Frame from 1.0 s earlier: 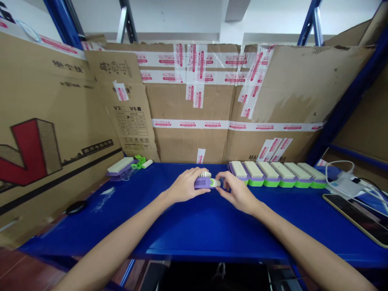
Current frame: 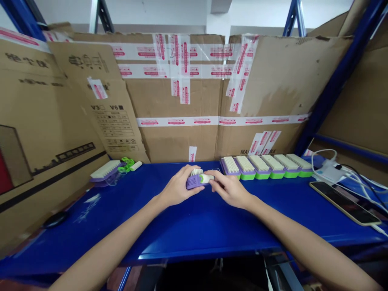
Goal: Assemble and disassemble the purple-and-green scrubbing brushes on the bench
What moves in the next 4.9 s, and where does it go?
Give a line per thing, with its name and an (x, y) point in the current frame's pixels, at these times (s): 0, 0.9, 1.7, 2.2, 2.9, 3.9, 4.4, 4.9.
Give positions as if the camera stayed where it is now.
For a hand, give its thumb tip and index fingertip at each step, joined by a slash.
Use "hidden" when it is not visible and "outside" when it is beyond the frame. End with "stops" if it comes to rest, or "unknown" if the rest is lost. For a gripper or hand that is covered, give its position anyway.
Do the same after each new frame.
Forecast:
purple-and-green scrubbing brush: (194, 179) (199, 184) (200, 186) (199, 184) (199, 184) (197, 185) stops
clear plastic brush cap: (210, 179) (216, 179) (215, 182) (216, 182) (216, 182) (215, 184) (214, 179) (218, 177)
left hand: (203, 187)/(200, 169) (204, 191)/(203, 174) (205, 193)/(207, 179) (206, 193)/(206, 175) (204, 196)/(204, 172) (203, 197)/(201, 176) (201, 195)/(198, 174) (201, 194)/(198, 174)
right hand: (211, 181)/(205, 174) (211, 185)/(207, 171) (208, 185)/(208, 179) (209, 184)/(206, 176) (207, 185)/(210, 180) (207, 188)/(205, 178) (213, 178)/(210, 174) (218, 171)/(215, 169)

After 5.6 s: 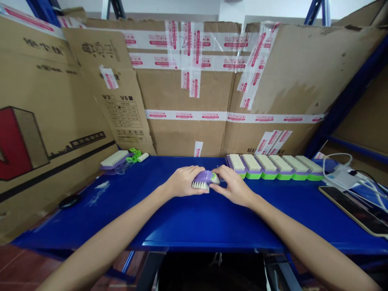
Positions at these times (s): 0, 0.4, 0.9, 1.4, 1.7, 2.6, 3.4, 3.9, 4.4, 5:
purple-and-green scrubbing brush: (202, 180) (206, 181) (203, 176) (201, 180) (199, 180) (198, 173) stops
left hand: (207, 192)/(204, 171) (210, 190)/(212, 174) (212, 192)/(214, 185) (214, 193)/(214, 185) (214, 193)/(213, 187) (211, 188)/(211, 187) (210, 187)/(210, 188) (210, 188)/(210, 189) (211, 188)/(211, 190) (213, 191)/(213, 186)

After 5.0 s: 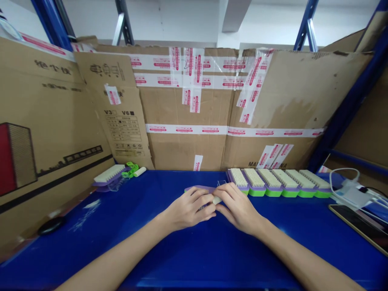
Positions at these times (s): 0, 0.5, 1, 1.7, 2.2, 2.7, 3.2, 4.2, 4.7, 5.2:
small green-and-white detachable brush: (216, 200) (216, 200) (217, 199) (216, 201) (214, 202) (213, 204) (214, 203) (213, 198) (217, 193) (220, 191)
left hand: (215, 212)/(214, 206) (214, 213)/(216, 205) (211, 207)/(216, 203) (211, 207)/(215, 207) (209, 207)/(209, 213) (208, 208)/(208, 215) (207, 208)/(207, 216) (209, 207)/(208, 187) stops
right hand: (216, 204)/(211, 197) (214, 205)/(212, 198) (214, 205)/(212, 198) (213, 206)/(211, 198) (213, 207)/(211, 201) (213, 207)/(209, 201) (213, 207)/(207, 200) (215, 202)/(207, 192) (216, 198)/(211, 188) (216, 198)/(211, 187)

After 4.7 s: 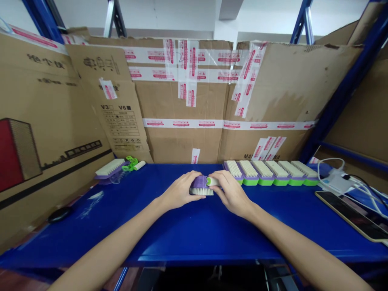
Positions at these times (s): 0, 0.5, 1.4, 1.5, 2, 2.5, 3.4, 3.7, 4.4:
purple-and-green scrubbing brush: (201, 185) (201, 185) (201, 187) (201, 188) (200, 186) (193, 175) stops
small green-and-white detachable brush: (212, 182) (215, 180) (217, 182) (216, 183) (217, 185) (215, 188) (212, 192) (212, 192) (217, 185)
left hand: (204, 197)/(203, 177) (205, 196)/(203, 177) (202, 195)/(203, 176) (203, 195)/(203, 176) (201, 192)/(201, 175) (193, 171)/(190, 164) (183, 166)/(184, 161) stops
right hand: (211, 186)/(207, 178) (211, 186)/(207, 177) (213, 184)/(211, 178) (213, 185)/(211, 179) (215, 182)/(214, 179) (215, 191)/(214, 185) (211, 195)/(215, 195) (209, 201)/(211, 199) (218, 189)/(214, 185)

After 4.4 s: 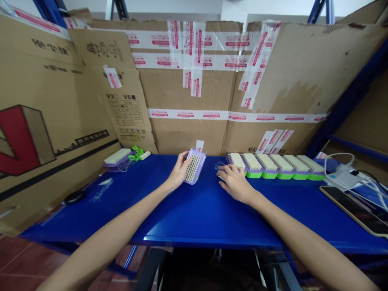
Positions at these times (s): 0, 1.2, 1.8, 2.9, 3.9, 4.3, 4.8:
purple-and-green scrubbing brush: (194, 167) (200, 174) (200, 175) (202, 175) (210, 169) (209, 174) (212, 172)
left hand: (190, 157)/(190, 153) (192, 158)/(199, 161) (201, 169)/(198, 156) (197, 159)/(198, 163) (198, 163)/(199, 166) (201, 170)/(205, 168) (202, 169)/(202, 169)
right hand: (221, 180)/(217, 176) (209, 187)/(205, 166) (208, 192)/(205, 164) (204, 194)/(202, 167) (213, 183)/(219, 159) (211, 188)/(217, 161) (212, 185)/(221, 156)

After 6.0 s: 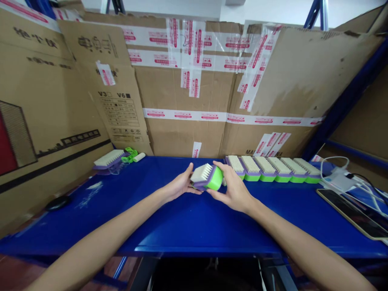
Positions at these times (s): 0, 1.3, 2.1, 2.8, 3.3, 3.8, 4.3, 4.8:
purple-and-green scrubbing brush: (207, 177) (209, 177) (206, 180) (203, 184) (203, 186) (204, 185) (203, 184) (205, 181)
left hand: (194, 162)/(206, 176) (197, 165)/(206, 184) (198, 165)/(202, 186) (196, 164)/(203, 185) (195, 162)/(202, 182) (195, 162)/(203, 182) (195, 162)/(206, 180) (194, 162)/(207, 179)
right hand: (207, 190)/(212, 160) (206, 191)/(213, 163) (204, 194)/(209, 166) (202, 201)/(207, 168) (200, 204)/(205, 169) (201, 202)/(207, 167) (202, 200)/(207, 168) (202, 198)/(208, 167)

